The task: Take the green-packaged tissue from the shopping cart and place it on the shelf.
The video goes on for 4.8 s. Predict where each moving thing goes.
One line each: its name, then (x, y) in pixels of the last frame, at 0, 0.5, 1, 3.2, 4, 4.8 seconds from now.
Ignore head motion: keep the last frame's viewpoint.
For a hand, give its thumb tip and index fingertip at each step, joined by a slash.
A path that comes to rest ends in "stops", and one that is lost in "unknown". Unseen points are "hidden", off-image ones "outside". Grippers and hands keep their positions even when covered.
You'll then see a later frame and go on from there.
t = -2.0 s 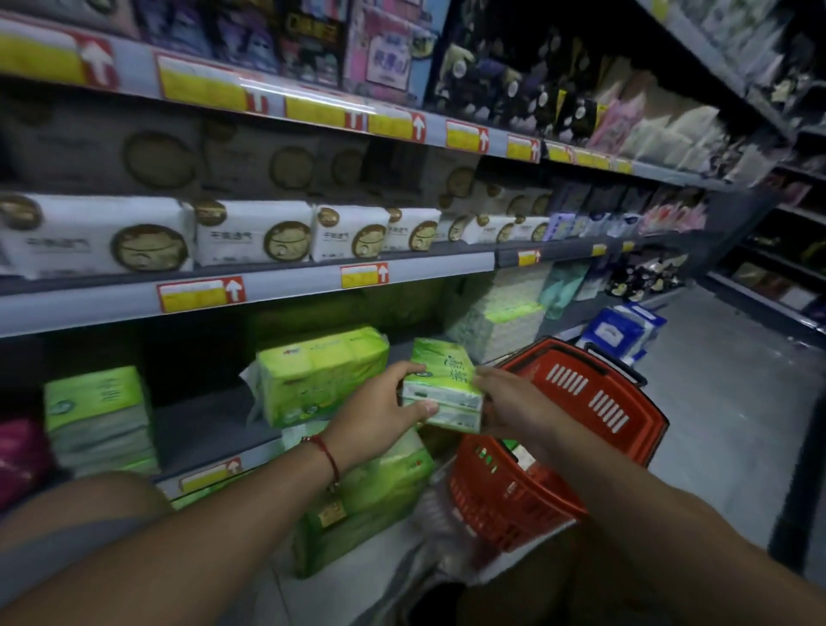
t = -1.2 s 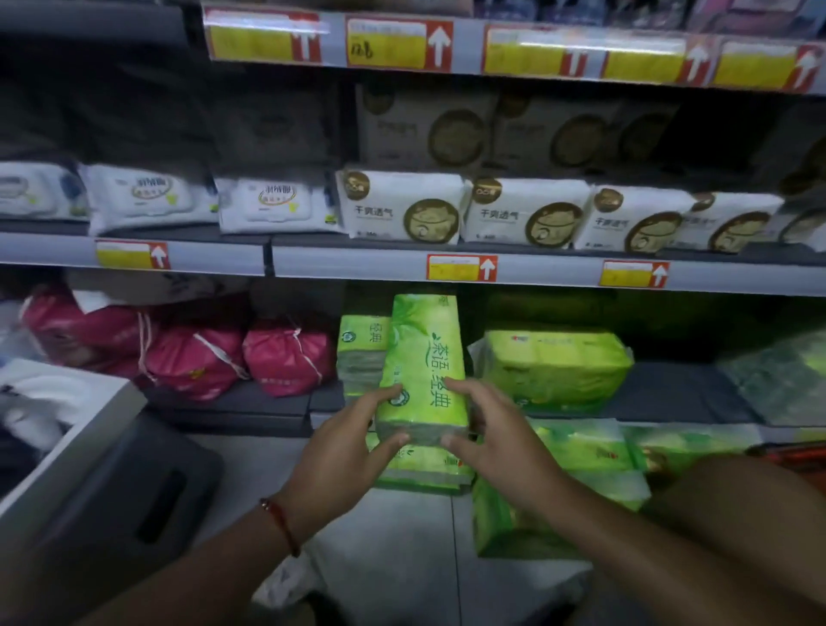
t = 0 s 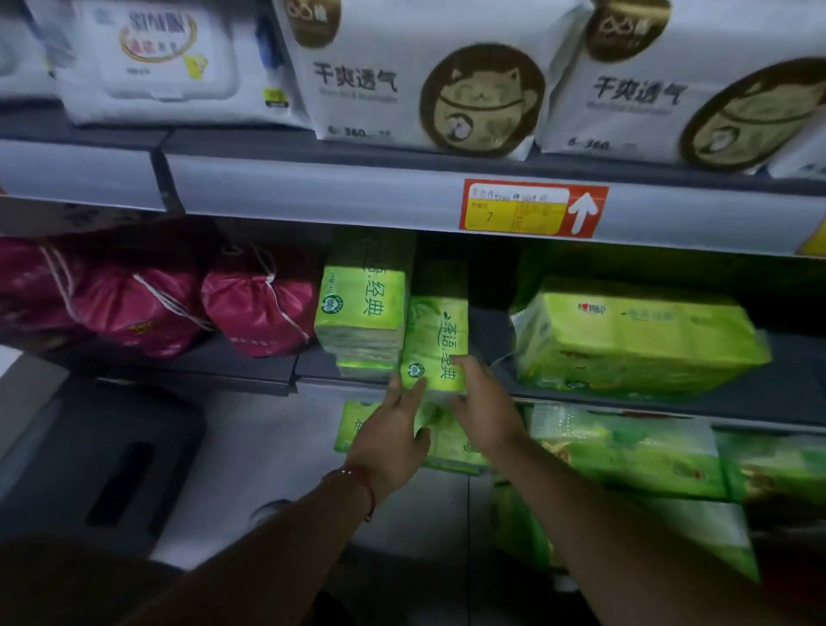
left hand: (429, 428)/(426, 371) (427, 427)/(422, 364) (527, 450)/(524, 371) outside outside outside
right hand: (456, 396)/(452, 357) (454, 388)/(449, 350) (552, 430)/(562, 366) outside outside outside

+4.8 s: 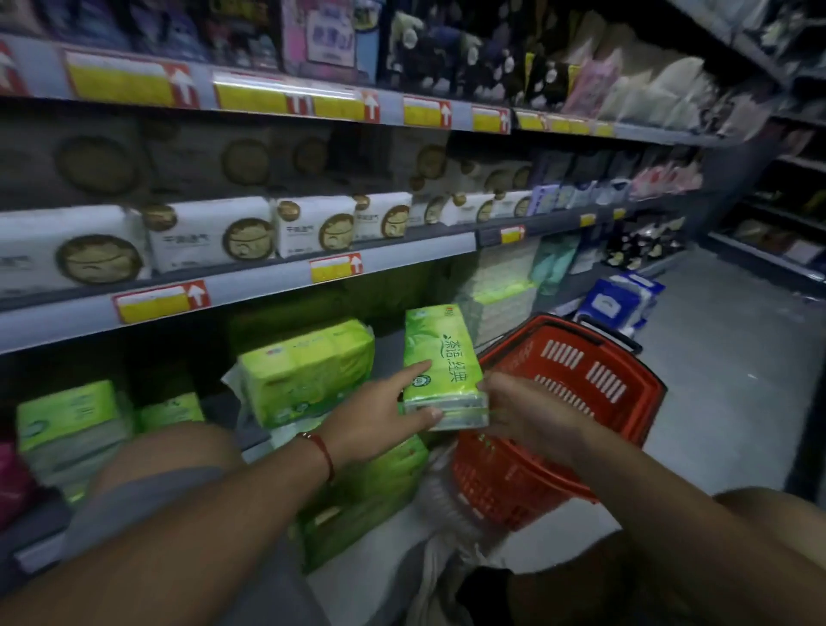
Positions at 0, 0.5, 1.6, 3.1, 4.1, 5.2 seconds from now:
slim green tissue pack: (443, 364) (270, 408) (163, 401) (179, 416) stops
slim green tissue pack: (513, 402) (513, 402) (513, 402) (513, 402) (518, 402) (544, 398)
left hand: (443, 409)/(431, 353) (277, 467)/(256, 402) (186, 488)/(178, 434) (470, 402)/(471, 358) (493, 392)/(486, 367) (499, 395)/(489, 370)
right hand: (471, 390)/(455, 382) (303, 468)/(292, 393) (208, 451)/(200, 421) (516, 399)/(525, 371) (475, 439)/(480, 426) (560, 397)/(558, 403)

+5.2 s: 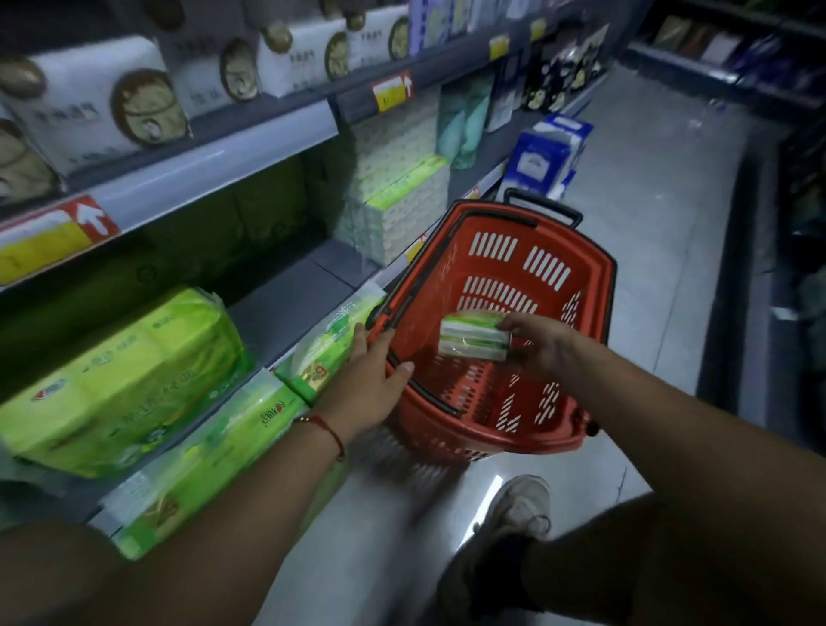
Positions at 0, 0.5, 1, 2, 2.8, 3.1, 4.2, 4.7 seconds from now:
slim green tissue pack: (474, 336) (436, 347) (138, 493) outside outside outside stops
left hand: (412, 361)/(395, 323) (431, 416)/(398, 312) (238, 565)/(159, 456) outside outside outside outside outside
right hand: (493, 332)/(492, 337) (490, 355)/(468, 348) (245, 512)/(210, 450) outside outside outside (74, 605)/(144, 547) outside

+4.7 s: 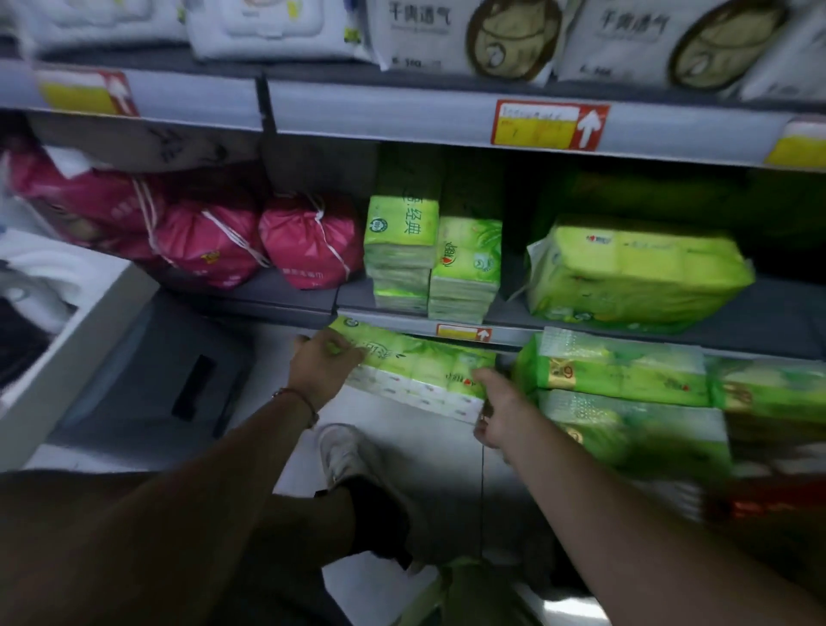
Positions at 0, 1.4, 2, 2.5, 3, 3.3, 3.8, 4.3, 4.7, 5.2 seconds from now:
slim green tissue pack: (410, 368) (480, 260) (472, 229) stops
slim green tissue pack: (451, 369) (451, 369) (451, 369) (451, 369) (451, 369) (451, 369) (451, 369) (429, 348) (420, 377) (398, 386)
left hand: (361, 355)/(346, 354) (466, 328)/(477, 287) (433, 287)/(456, 250) (440, 273)/(452, 240) (431, 323)/(438, 287) (417, 396)/(417, 341) (402, 401)/(403, 358) (399, 385)/(389, 366) (380, 384)/(368, 384) (327, 366)/(316, 365)
right hand: (460, 370)/(460, 389) (489, 322)/(509, 280) (489, 264)/(498, 233) (487, 261)/(496, 226) (511, 312)/(530, 261) (499, 374)/(516, 320) (462, 410)/(472, 366) (461, 390)/(479, 384) (457, 373)/(470, 385) (462, 364)/(463, 372)

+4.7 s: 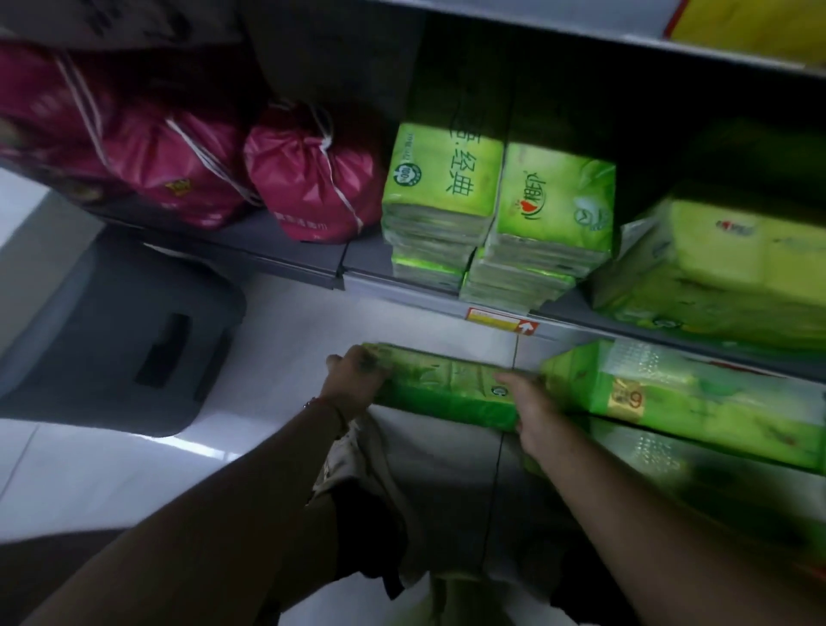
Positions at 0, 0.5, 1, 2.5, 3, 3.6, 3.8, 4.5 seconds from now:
slim green tissue pack: (441, 386) (418, 394) (516, 370) (439, 134) (426, 140) stops
left hand: (389, 372)/(374, 366) (318, 372)/(302, 369) (411, 367)/(372, 264) (391, 181)/(404, 117) (502, 304)/(513, 204) (789, 592)/outside (730, 570)/(769, 464) (625, 509)/(638, 419)
right hand: (485, 372)/(498, 382) (509, 401)/(504, 401) (683, 498)/(622, 414) (420, 234)/(475, 129) (604, 379)/(660, 250) outside outside (774, 525)/(745, 529)

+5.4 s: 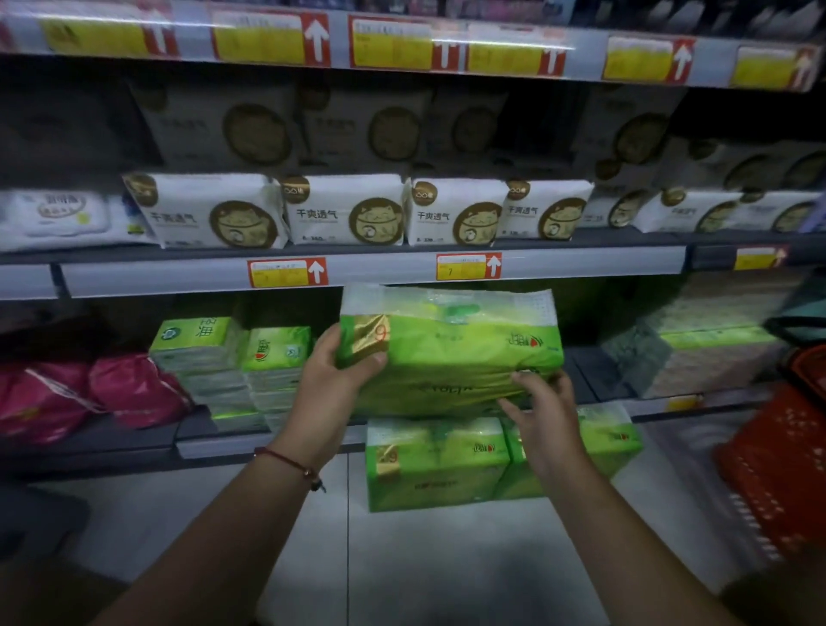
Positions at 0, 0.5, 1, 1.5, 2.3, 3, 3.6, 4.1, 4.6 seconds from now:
large green tissue multipack: (449, 348) (484, 325) (632, 336) (580, 331) (569, 336) (547, 318) stops
large green tissue multipack: (581, 449) (581, 449) (581, 449) (581, 449) (581, 449) (581, 449) (581, 449) (588, 465) (637, 443)
left hand: (382, 358)/(369, 326) (425, 343)/(401, 307) (600, 388)/(552, 314) (536, 372)/(501, 331) (550, 416)/(533, 392) (536, 373)/(517, 348) (555, 450)/(530, 403) (540, 477)/(529, 427) (587, 477)/(566, 427)
right hand: (512, 376)/(528, 362) (546, 344)/(553, 335) (689, 364)/(686, 349) (616, 346)/(626, 333) (587, 407)/(578, 379) (555, 372)/(556, 347) (600, 474)/(573, 409) (620, 468)/(596, 429) (686, 432)/(665, 400)

